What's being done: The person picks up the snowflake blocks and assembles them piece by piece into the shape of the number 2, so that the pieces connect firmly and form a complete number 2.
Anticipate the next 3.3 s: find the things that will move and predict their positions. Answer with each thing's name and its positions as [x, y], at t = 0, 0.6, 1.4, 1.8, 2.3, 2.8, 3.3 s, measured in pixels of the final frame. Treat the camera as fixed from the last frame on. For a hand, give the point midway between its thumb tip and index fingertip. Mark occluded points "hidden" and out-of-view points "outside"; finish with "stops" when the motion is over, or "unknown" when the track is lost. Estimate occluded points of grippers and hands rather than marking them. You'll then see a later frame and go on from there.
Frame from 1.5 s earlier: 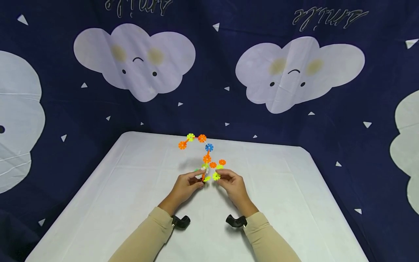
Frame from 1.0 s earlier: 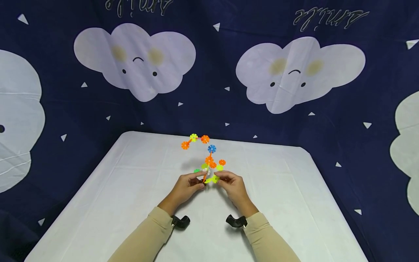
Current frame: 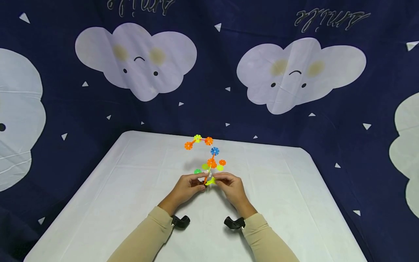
multicolored snowflake block assembly: [211, 162] [210, 163] [202, 153] [201, 154] [205, 157] [207, 158] [208, 159]
yellow snowflake block: [211, 180] [210, 181] [208, 171] [208, 171] [209, 174] [211, 177] [212, 177]
green snowflake block: [198, 172] [198, 172] [207, 178] [211, 181] [221, 175] stops
left hand: [207, 182] [207, 181] [200, 171] [201, 172] [202, 174] stops
right hand: [215, 180] [214, 181] [198, 179] [205, 183] [221, 176] stops

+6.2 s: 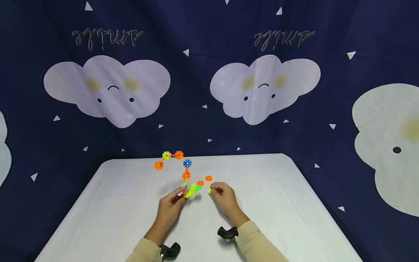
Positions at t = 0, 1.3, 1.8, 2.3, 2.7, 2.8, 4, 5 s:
multicolored snowflake block assembly: [187, 175] [193, 177] [196, 181] [189, 175] [189, 175] [189, 175] [190, 175] [194, 180]
yellow snowflake block: [192, 188] [196, 195] [198, 197] [193, 190] [193, 191] [194, 192] [194, 191] [193, 194]
green snowflake block: [198, 188] [202, 193] [203, 196] [199, 188] [199, 188] [199, 189] [200, 189] [199, 193]
yellow snowflake block: [210, 191] [207, 192] [207, 193] [203, 185] [204, 185] [205, 186] [205, 186] [204, 192]
orange snowflake block: [209, 178] [209, 178] [209, 178] [209, 178] hidden hidden [212, 188] [211, 191]
right hand: [211, 190] [208, 190] [208, 191] [212, 181] [205, 179] [205, 180] [212, 188] [211, 192]

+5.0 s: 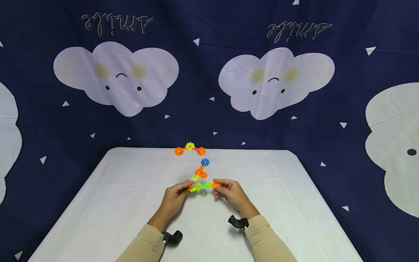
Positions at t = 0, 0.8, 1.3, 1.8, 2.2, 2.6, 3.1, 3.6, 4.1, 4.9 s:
orange snowflake block: [204, 175] [204, 175] [204, 175] [214, 176] [223, 177] [221, 178] stops
right hand: [216, 185] [218, 180] [210, 175] [210, 179] [222, 178] stops

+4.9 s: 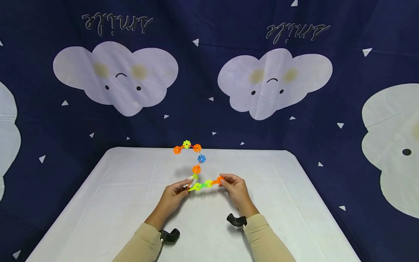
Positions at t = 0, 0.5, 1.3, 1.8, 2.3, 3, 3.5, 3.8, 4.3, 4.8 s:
multicolored snowflake block assembly: [196, 170] [198, 170] [191, 164] [184, 161] [185, 162] [190, 165] [192, 166] [193, 168] [196, 170] [201, 176]
yellow snowflake block: [197, 187] [197, 187] [195, 179] [191, 177] [192, 177] [194, 182] [194, 182] [195, 184] [195, 186] [196, 193]
green snowflake block: [203, 186] [203, 184] [200, 178] [196, 175] [197, 175] [200, 179] [200, 181] [200, 183] [201, 184] [201, 192]
yellow snowflake block: [208, 183] [208, 183] [205, 176] [201, 172] [202, 172] [205, 177] [206, 179] [206, 181] [206, 183] [207, 192]
orange snowflake block: [214, 182] [214, 182] [210, 174] [207, 169] [208, 170] [210, 176] [211, 177] [212, 179] [211, 182] [213, 191]
orange snowflake block: [219, 180] [220, 179] [216, 173] [211, 167] [213, 168] [216, 173] [216, 176] [217, 178] [217, 181] [219, 189]
yellow snowflake block: [195, 177] [195, 177] hidden hidden [211, 182] [228, 172] [223, 174] [221, 177] [222, 182] [224, 189]
left hand: [191, 187] [191, 187] [187, 182] [183, 179] [185, 180] [187, 183] [187, 184] [188, 185] [188, 187] [189, 190]
right hand: [221, 179] [221, 178] [221, 172] [195, 184] [214, 182] [228, 172] [223, 175] [222, 178] [222, 182] [223, 189]

